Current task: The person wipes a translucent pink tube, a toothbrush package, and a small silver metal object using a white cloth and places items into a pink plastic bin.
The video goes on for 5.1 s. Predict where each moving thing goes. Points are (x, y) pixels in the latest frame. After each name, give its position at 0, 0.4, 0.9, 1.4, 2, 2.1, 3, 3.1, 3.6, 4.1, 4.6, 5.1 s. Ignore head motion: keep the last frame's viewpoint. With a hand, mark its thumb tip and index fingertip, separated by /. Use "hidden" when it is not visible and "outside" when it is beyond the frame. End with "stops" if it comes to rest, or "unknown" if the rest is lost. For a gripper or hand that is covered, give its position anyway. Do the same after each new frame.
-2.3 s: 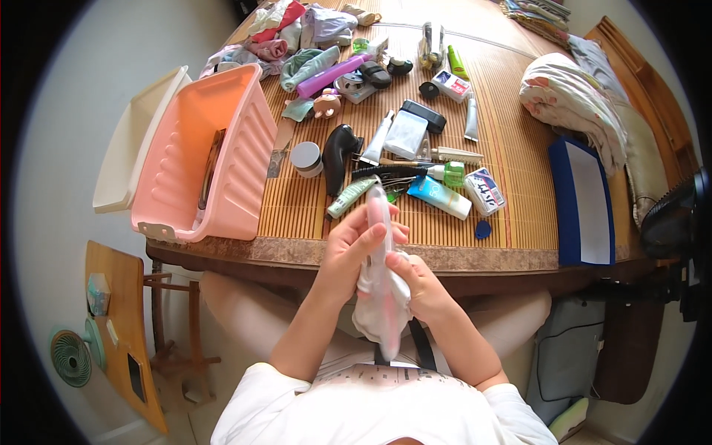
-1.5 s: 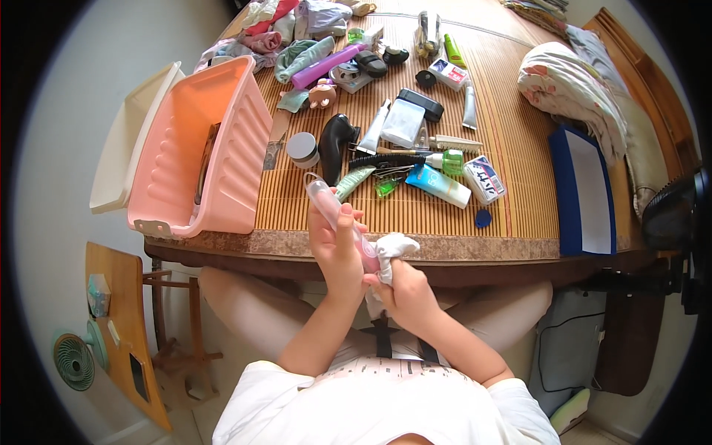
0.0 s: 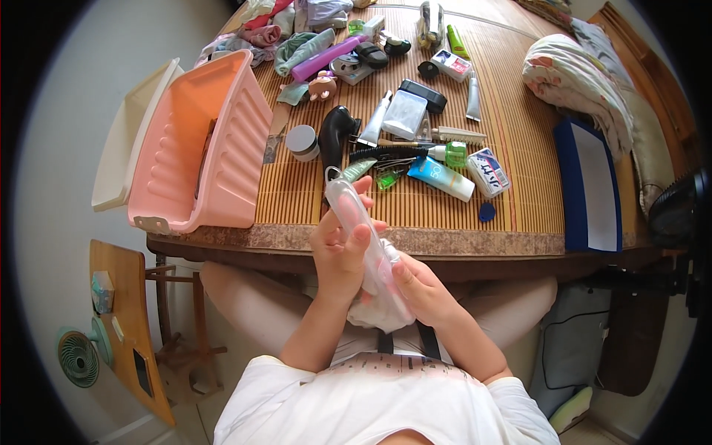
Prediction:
translucent pink toothbrush case: (366, 245) (364, 245) (373, 241) (321, 227) (322, 229) (313, 225) (162, 136) (168, 142) (201, 171) stops
white wiping cloth: (378, 300) (384, 287) (379, 285) (392, 257) (405, 269) (414, 259) (433, 259) (425, 261) (451, 181) (456, 197) (457, 202) (437, 242)
clear plastic box with red and blue label: (405, 115) (405, 115) (405, 115) (405, 115) (405, 115) (405, 115) (405, 115) (405, 115) (405, 115) (410, 113) (406, 225) (396, 225)
left hand: (367, 225)/(368, 188) (348, 220)/(347, 189) (363, 220)/(365, 191) (279, 203)/(278, 169) (297, 220)/(304, 176) (304, 226)/(303, 176) (154, 134)/(145, 122) (185, 144)/(179, 131) (385, 190)/(379, 152) (421, 126)/(404, 86) (400, 251)/(413, 180) (393, 254)/(381, 187)
right hand: (393, 259)/(367, 268) (405, 249)/(379, 257) (382, 272)/(370, 252) (419, 250)/(387, 234) (430, 255)/(410, 231) (439, 257)/(413, 231) (435, 245)/(424, 241) (427, 246)/(416, 242) (415, 176)/(423, 151) (424, 186)/(434, 184) (457, 195)/(460, 181) (391, 253)/(395, 235)

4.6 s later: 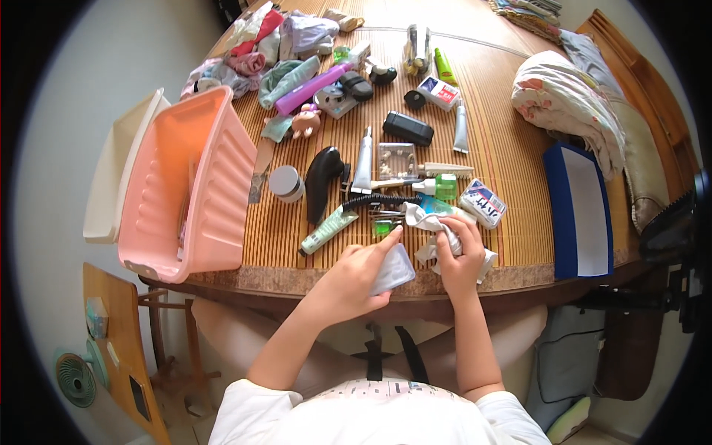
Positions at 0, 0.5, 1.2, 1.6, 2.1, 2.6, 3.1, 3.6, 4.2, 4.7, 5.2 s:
white wiping cloth: (443, 239) (423, 281) (428, 267) (438, 259) (433, 258) (419, 277) (415, 276) (414, 278) (426, 279) (411, 272) (395, 266)
clear plastic box with red and blue label: (390, 269) (380, 268) (381, 268) (380, 269) (380, 269) (379, 268) (378, 268) (385, 270) (363, 248) (359, 256) (363, 259)
left hand: (386, 291)/(397, 224) (379, 294)/(366, 230) (378, 296)/(363, 226) (378, 294)/(366, 233) (374, 292)/(363, 231) (376, 293)/(367, 242) (377, 292)/(367, 243) (383, 288)/(372, 233) (366, 269)/(366, 245) (366, 269)/(330, 226) (362, 269)/(328, 226)
right hand: (443, 232)/(446, 219) (377, 293)/(381, 275) (394, 267)/(388, 251) (397, 267)/(393, 253) (393, 267)/(381, 252) (405, 263)/(395, 249) (413, 267)/(411, 251) (397, 285)/(389, 278) (439, 262)/(437, 255) (411, 250)/(406, 241) (356, 279)/(343, 271)

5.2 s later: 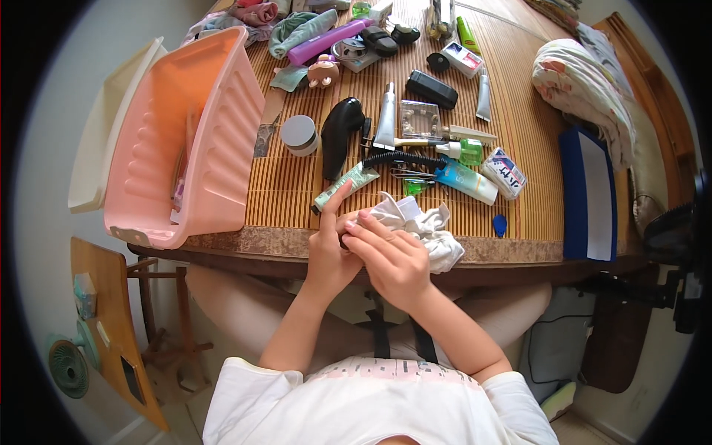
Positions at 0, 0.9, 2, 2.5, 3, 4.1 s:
white wiping cloth: (417, 230) (432, 243) (404, 237) (439, 237) (421, 224) (433, 243)
clear plastic box with red and blue label: (384, 220) (379, 212) (382, 227) (391, 223) (398, 230) (389, 225)
left hand: (377, 232)/(344, 183) (375, 229)/(359, 208) (382, 243)/(375, 216) (385, 249)/(378, 219) (390, 249)/(390, 220) (389, 241)/(372, 214)
right hand: (373, 242)/(360, 233) (430, 241)/(435, 219) (398, 246)/(390, 233) (445, 226)/(455, 206) (416, 231)/(424, 205) (445, 224)/(448, 213)

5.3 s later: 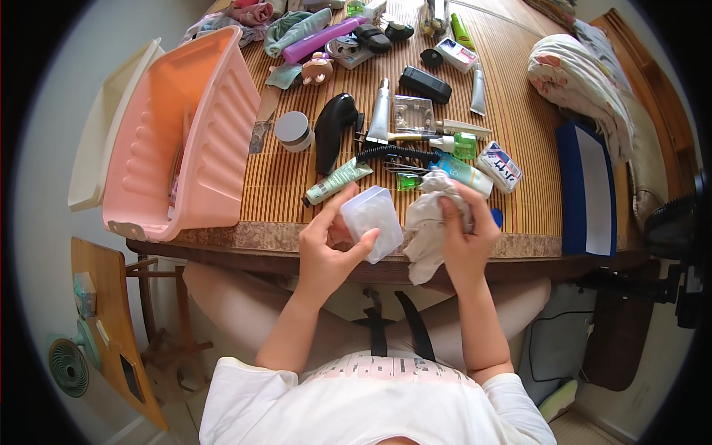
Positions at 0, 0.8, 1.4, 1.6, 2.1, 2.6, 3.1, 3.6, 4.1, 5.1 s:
white wiping cloth: (432, 225) (388, 217) (395, 243) (409, 223) (384, 213) (445, 253) (438, 243) (415, 244) (374, 223) (403, 224)
clear plastic box with red and blue label: (372, 224) (382, 210) (388, 216) (389, 215) (374, 214) (372, 189) (375, 210) (383, 227) (390, 222) (380, 226)
left hand: (376, 231)/(355, 192) (380, 240)/(359, 165) (376, 238)/(362, 191) (380, 240)/(358, 201) (379, 239)/(356, 205) (379, 239)/(380, 238) (383, 236)/(344, 179) (384, 256)/(357, 185) (382, 249)/(341, 173) (384, 251)/(360, 186)
right hand: (434, 202)/(442, 186) (382, 227)/(373, 210) (399, 243)/(390, 227) (403, 202)/(400, 187) (383, 204)/(375, 189) (457, 236)/(458, 223) (445, 226)/(450, 210) (412, 239)/(402, 223) (371, 247)/(362, 231) (391, 224)/(385, 208)

